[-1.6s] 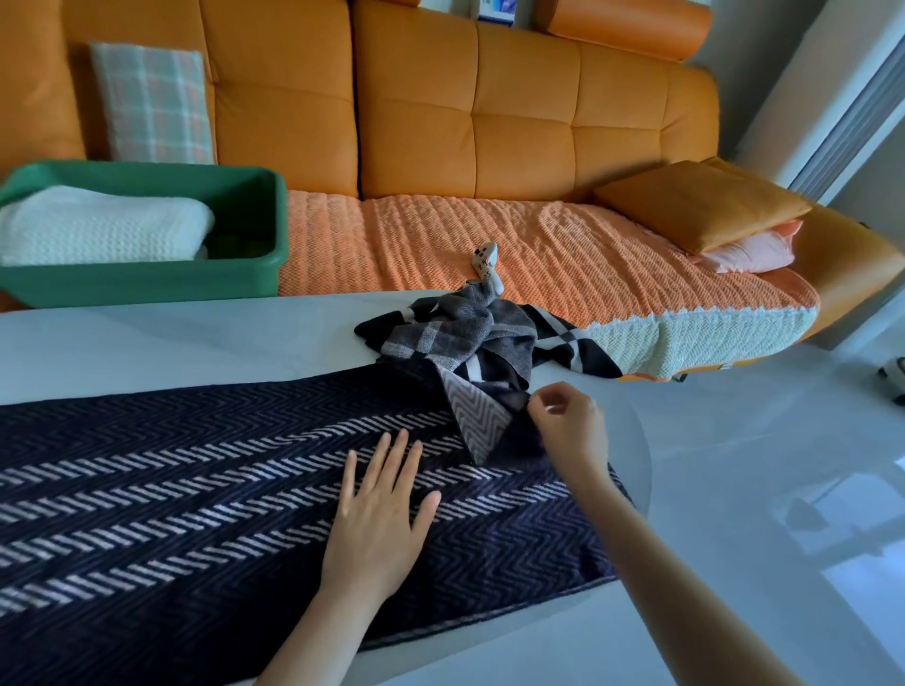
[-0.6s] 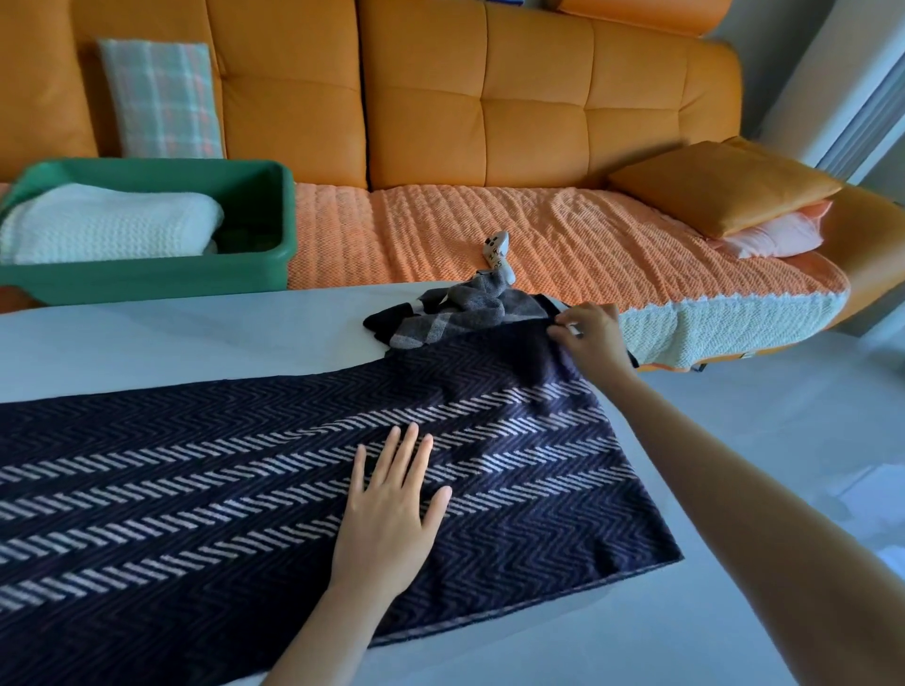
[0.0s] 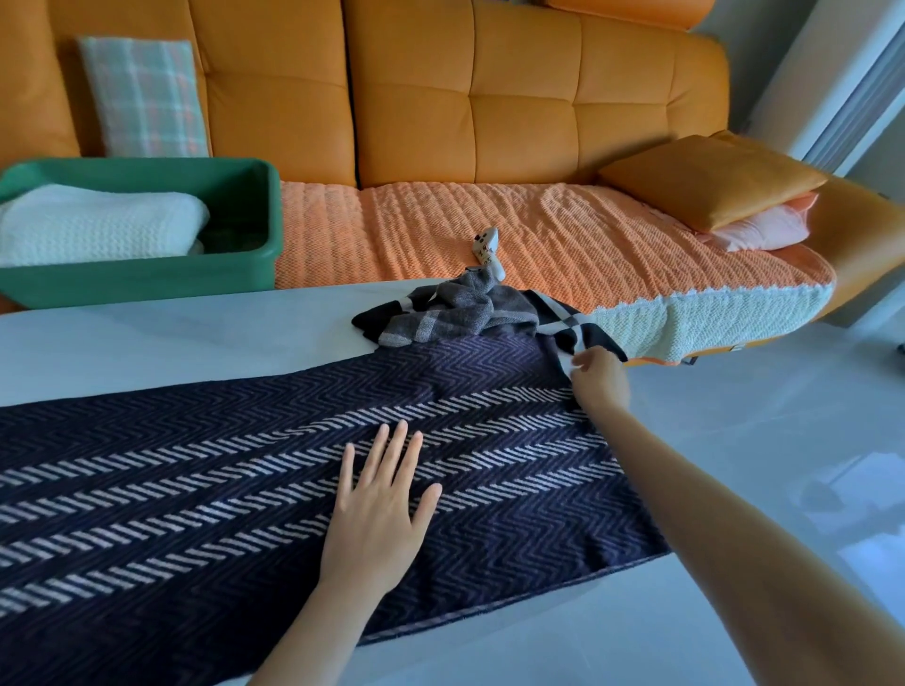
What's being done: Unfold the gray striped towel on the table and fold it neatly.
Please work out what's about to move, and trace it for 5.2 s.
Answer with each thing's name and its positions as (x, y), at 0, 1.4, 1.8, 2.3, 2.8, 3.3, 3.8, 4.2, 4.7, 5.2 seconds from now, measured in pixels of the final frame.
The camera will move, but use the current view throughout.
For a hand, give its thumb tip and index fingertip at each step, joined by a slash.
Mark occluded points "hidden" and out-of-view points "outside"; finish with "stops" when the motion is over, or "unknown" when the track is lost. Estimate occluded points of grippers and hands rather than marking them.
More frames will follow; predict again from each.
dark gray striped towel: (290, 502) (87, 542) (0, 577) (68, 557) outside outside outside outside (117, 529) (168, 535)
left hand: (436, 481)/(412, 436) (181, 479)/(215, 470) (182, 551)/(152, 535) (171, 576)/(159, 591) outside outside outside outside (139, 574)/(150, 574) (154, 522)/(138, 468)
right hand: (575, 366)/(574, 366) (226, 515)/(228, 503) (264, 427)/(250, 419) (228, 408)/(213, 403) outside outside outside outside (138, 508)/(145, 439) (319, 386)/(320, 343)

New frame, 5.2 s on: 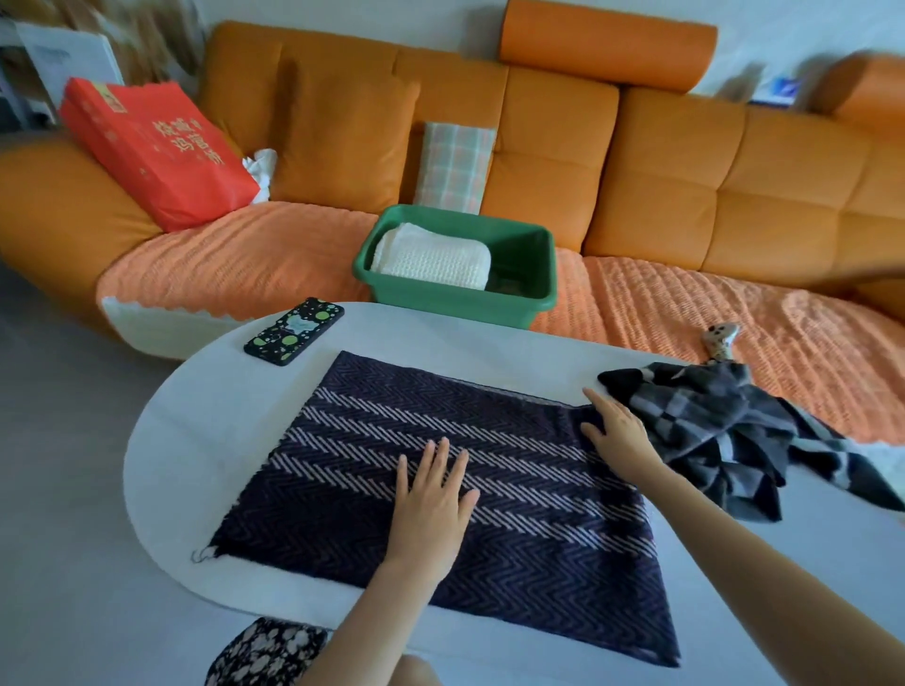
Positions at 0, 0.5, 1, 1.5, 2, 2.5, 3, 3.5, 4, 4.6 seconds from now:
dark gray striped towel: (460, 495) (456, 491) (456, 488) (456, 484) (444, 483) (417, 473) (375, 472) (380, 470) (372, 470) (380, 467)
left hand: (479, 482)/(466, 439) (479, 493)/(458, 464) (473, 494)/(453, 444) (533, 524)/(531, 504) (660, 583)/(624, 543) (434, 455)/(440, 452) (272, 480)/(264, 469) (285, 446)/(278, 456) (267, 452)/(258, 464) (311, 398)/(297, 390)
right hand: (581, 424)/(585, 388) (606, 406)/(613, 398) (593, 532)/(589, 477) (651, 510)/(667, 478) (616, 457)/(631, 470) (491, 367)/(500, 364) (337, 399)/(343, 381) (472, 400)/(495, 397) (449, 400)/(476, 390) (451, 401)/(474, 376)

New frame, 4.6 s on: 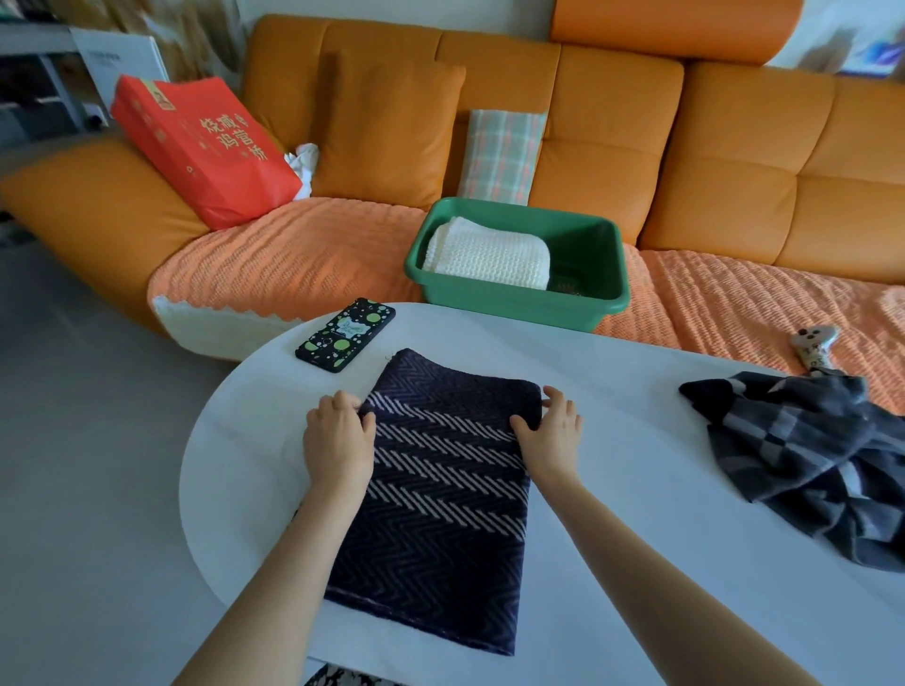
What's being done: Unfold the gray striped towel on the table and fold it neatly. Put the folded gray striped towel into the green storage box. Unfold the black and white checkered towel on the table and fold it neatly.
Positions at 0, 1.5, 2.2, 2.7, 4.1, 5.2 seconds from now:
dark gray striped towel: (441, 488) (463, 489) (465, 428) (460, 487) (596, 230) (561, 268)
black and white checkered towel: (813, 453) (813, 453) (813, 453) (813, 453) (813, 453) (848, 462)
left hand: (367, 411)/(352, 401) (414, 578)/(423, 555) (423, 425)/(412, 389) (422, 494)/(379, 453) (564, 225)/(577, 186) (582, 338)/(604, 323)
right hand: (518, 416)/(542, 388) (575, 559)/(560, 544) (501, 401)/(510, 373) (513, 469)/(526, 438) (632, 228)/(627, 195) (696, 394)/(712, 368)

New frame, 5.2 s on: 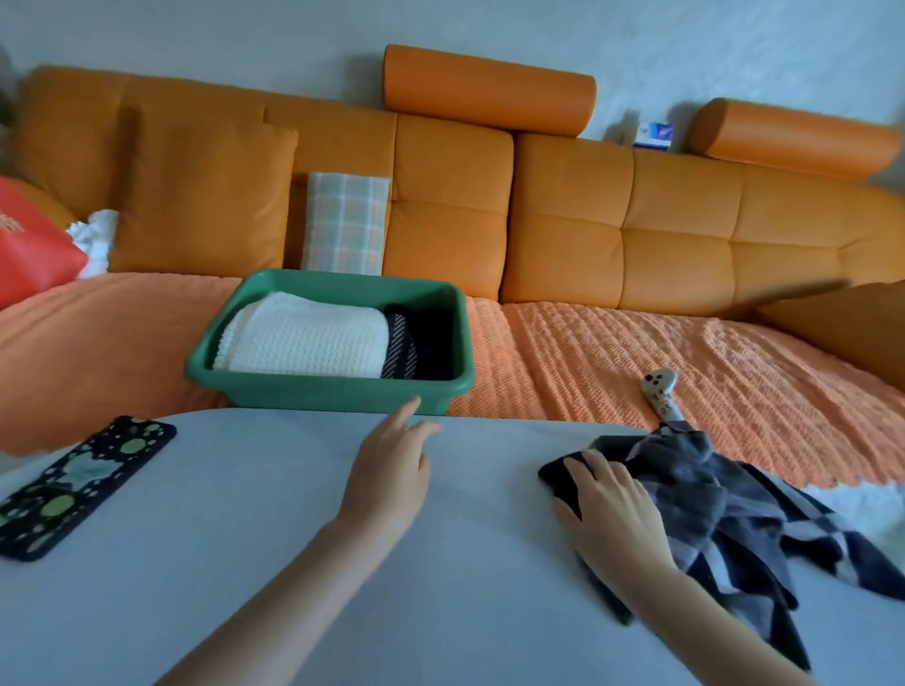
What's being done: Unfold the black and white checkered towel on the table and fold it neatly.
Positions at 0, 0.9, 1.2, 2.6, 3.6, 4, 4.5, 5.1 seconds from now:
black and white checkered towel: (714, 516) (689, 604) (602, 608) outside outside (299, 631) (359, 632) outside
left hand: (412, 440)/(439, 416) outside outside outside outside outside outside outside
right hand: (553, 489)/(567, 450) outside outside/(512, 679) (233, 665)/(232, 662) (70, 616)/(51, 618) outside outside outside

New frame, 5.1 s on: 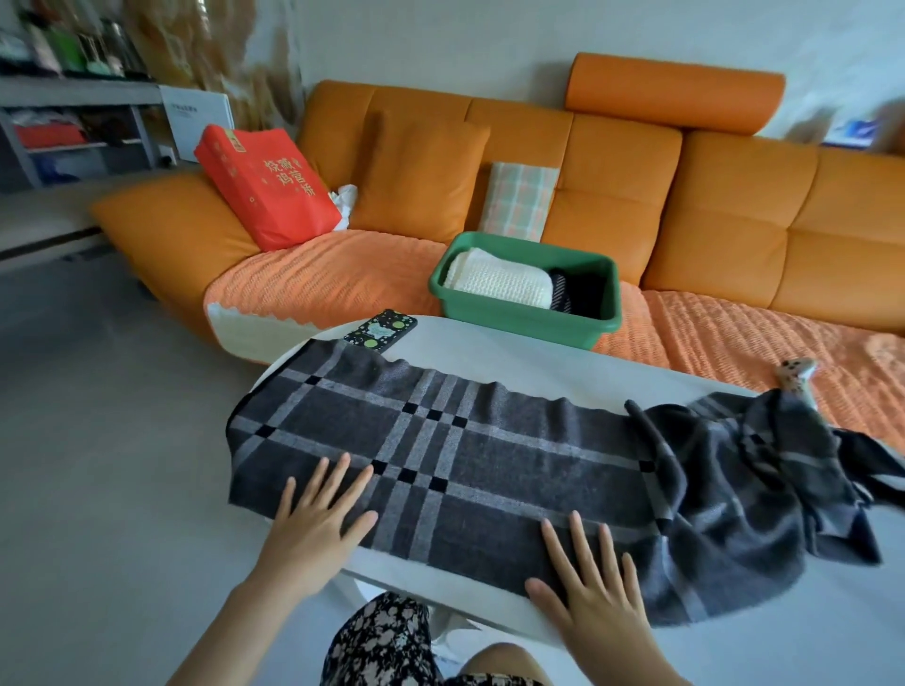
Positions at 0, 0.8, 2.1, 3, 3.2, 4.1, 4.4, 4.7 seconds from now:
black and white checkered towel: (566, 474) (577, 484) (619, 495) (627, 500) (635, 504) (631, 499) (639, 500) (648, 504)
left hand: (371, 514)/(372, 454) (606, 572)/(572, 509) (697, 601)/(660, 550) stops
right hand: (529, 572)/(545, 518) outside/(762, 634) outside (884, 590)/(870, 550) outside (754, 494)/(760, 462) (750, 492)/(762, 452) (845, 614)/(814, 549)

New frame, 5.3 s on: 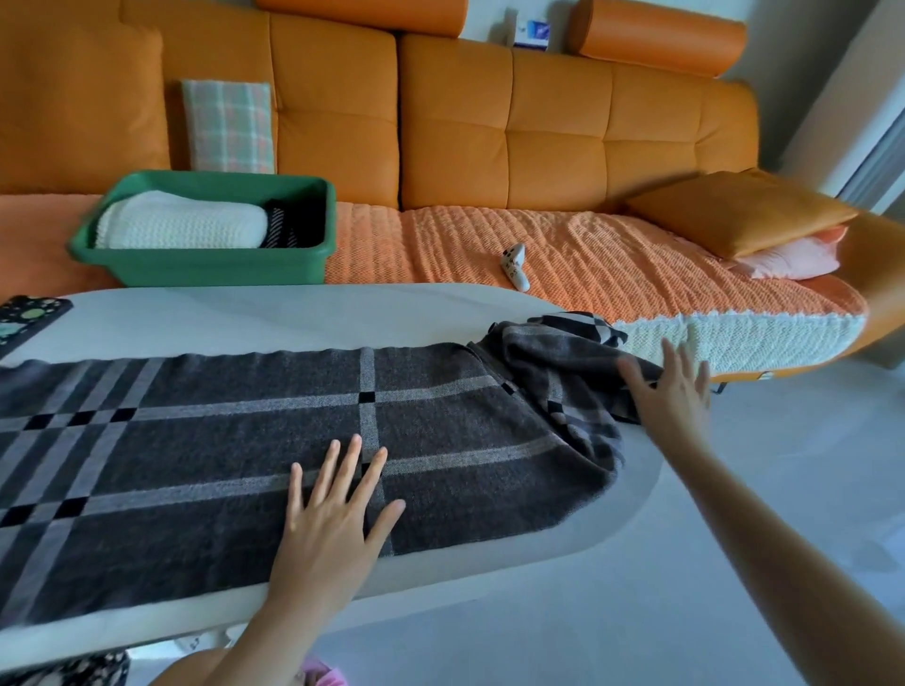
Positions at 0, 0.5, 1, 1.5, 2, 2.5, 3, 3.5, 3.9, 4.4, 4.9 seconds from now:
black and white checkered towel: (346, 424) (342, 427) (341, 433) (346, 442) (340, 437) (305, 445) (284, 450) (230, 472) (251, 477) (203, 469) (211, 472)
left hand: (396, 500)/(375, 458) (397, 500)/(378, 456) (397, 496)/(378, 464) (499, 383)/(482, 362) (433, 287)/(440, 272) (309, 463)/(316, 443) (267, 409)/(257, 386) (235, 426)/(198, 383) (300, 434)/(287, 437) (137, 375)/(118, 383) (53, 498)/(45, 500)
right hand: (617, 362)/(664, 341) (573, 319)/(568, 309) (530, 400)/(533, 388) (544, 387)/(542, 380) (561, 353)/(567, 341) (484, 380)/(479, 379) (391, 261)/(380, 261) (276, 339)/(270, 344) (326, 423)/(311, 387) (301, 309)/(303, 300) (212, 387)/(246, 367)

